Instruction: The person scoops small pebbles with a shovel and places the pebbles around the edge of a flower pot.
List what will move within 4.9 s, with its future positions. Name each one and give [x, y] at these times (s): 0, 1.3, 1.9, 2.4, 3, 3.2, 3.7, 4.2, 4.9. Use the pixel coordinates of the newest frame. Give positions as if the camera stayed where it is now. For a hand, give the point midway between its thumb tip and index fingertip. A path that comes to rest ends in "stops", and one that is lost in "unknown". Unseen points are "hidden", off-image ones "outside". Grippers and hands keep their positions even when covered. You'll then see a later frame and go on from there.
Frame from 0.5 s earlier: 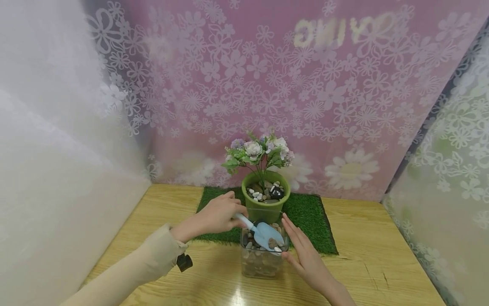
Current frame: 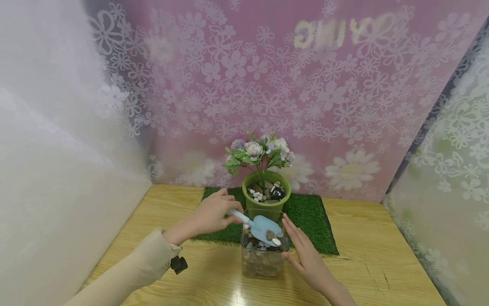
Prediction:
small light blue shovel: [258, 226] [244, 192] [256, 186] [255, 185] [254, 179] [251, 180] [248, 199] [260, 220] [261, 235]
scoop of brown and white pebbles: [273, 237] [258, 197] [266, 192] hidden hidden hidden hidden hidden hidden
left hand: [248, 218] [233, 190] [252, 183] [251, 183] [245, 176] [240, 177] [236, 192] [252, 208] [257, 222]

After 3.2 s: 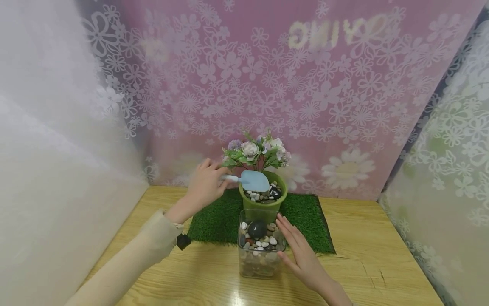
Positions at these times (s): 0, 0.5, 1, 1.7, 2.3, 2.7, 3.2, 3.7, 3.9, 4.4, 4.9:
small light blue shovel: [248, 180] [244, 199] [256, 220] [258, 235] [258, 235] [255, 228] [262, 224] [260, 229] [258, 229] [259, 231] [259, 233]
left hand: [236, 178] [233, 193] [248, 208] [254, 222] [254, 221] [250, 214] [258, 214] [253, 218] [250, 218] [251, 221] [250, 224]

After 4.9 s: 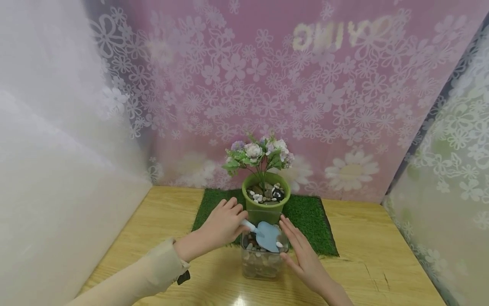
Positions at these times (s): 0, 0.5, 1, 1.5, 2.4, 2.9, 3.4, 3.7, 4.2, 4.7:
small light blue shovel: [262, 234] [261, 234] [255, 226] [244, 204] [245, 185] [246, 182] [252, 180] [244, 179] [239, 190] [245, 216]
small white pebble: [279, 244] [280, 246] [276, 233] [265, 207] [261, 186] hidden hidden hidden hidden hidden
left hand: [253, 224] [251, 225] [242, 220] [232, 202] [238, 184] [243, 182] [245, 177] [239, 179] [228, 188] [234, 208]

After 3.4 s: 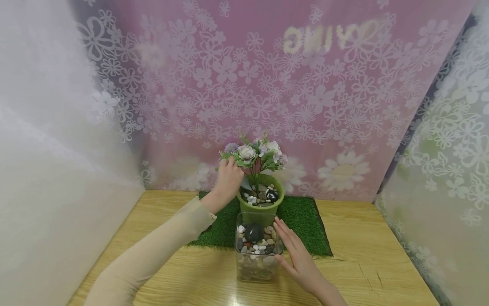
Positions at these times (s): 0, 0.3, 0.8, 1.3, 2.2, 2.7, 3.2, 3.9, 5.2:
small light blue shovel: [245, 182] [238, 181] [233, 192] [238, 219] [250, 235] [251, 239] [256, 238] stops
left hand: [239, 179] [232, 181] [221, 191] [227, 211] [245, 222] [247, 223] stops

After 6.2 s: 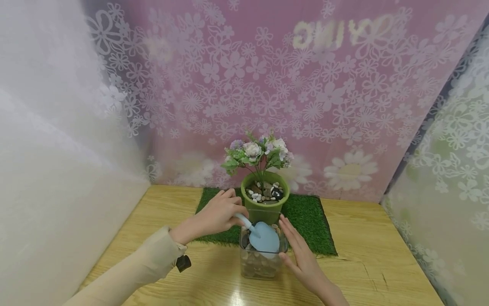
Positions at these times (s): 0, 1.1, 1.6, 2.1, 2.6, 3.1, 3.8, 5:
small light blue shovel: [259, 234] [260, 233] [256, 227] [249, 214] [242, 189] [242, 184] [245, 195] [257, 234]
small gray pebble: hidden [281, 240] [277, 230] [268, 215] [260, 190] hidden hidden hidden
left hand: [252, 222] [250, 223] [244, 220] [235, 208] [234, 183] [236, 177] [234, 187] [258, 213]

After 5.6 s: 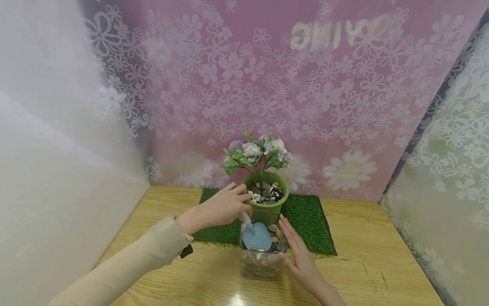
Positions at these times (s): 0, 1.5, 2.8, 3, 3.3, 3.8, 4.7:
small light blue shovel: [254, 232] [258, 234] [255, 230] [252, 229] [249, 228] [245, 219] [243, 186]
scoop of white and tan pebbles: hidden [275, 247] [273, 239] [271, 236] [268, 235] [264, 225] [259, 190]
left hand: [253, 219] [252, 223] [244, 224] [241, 223] [238, 222] [234, 214] [236, 182]

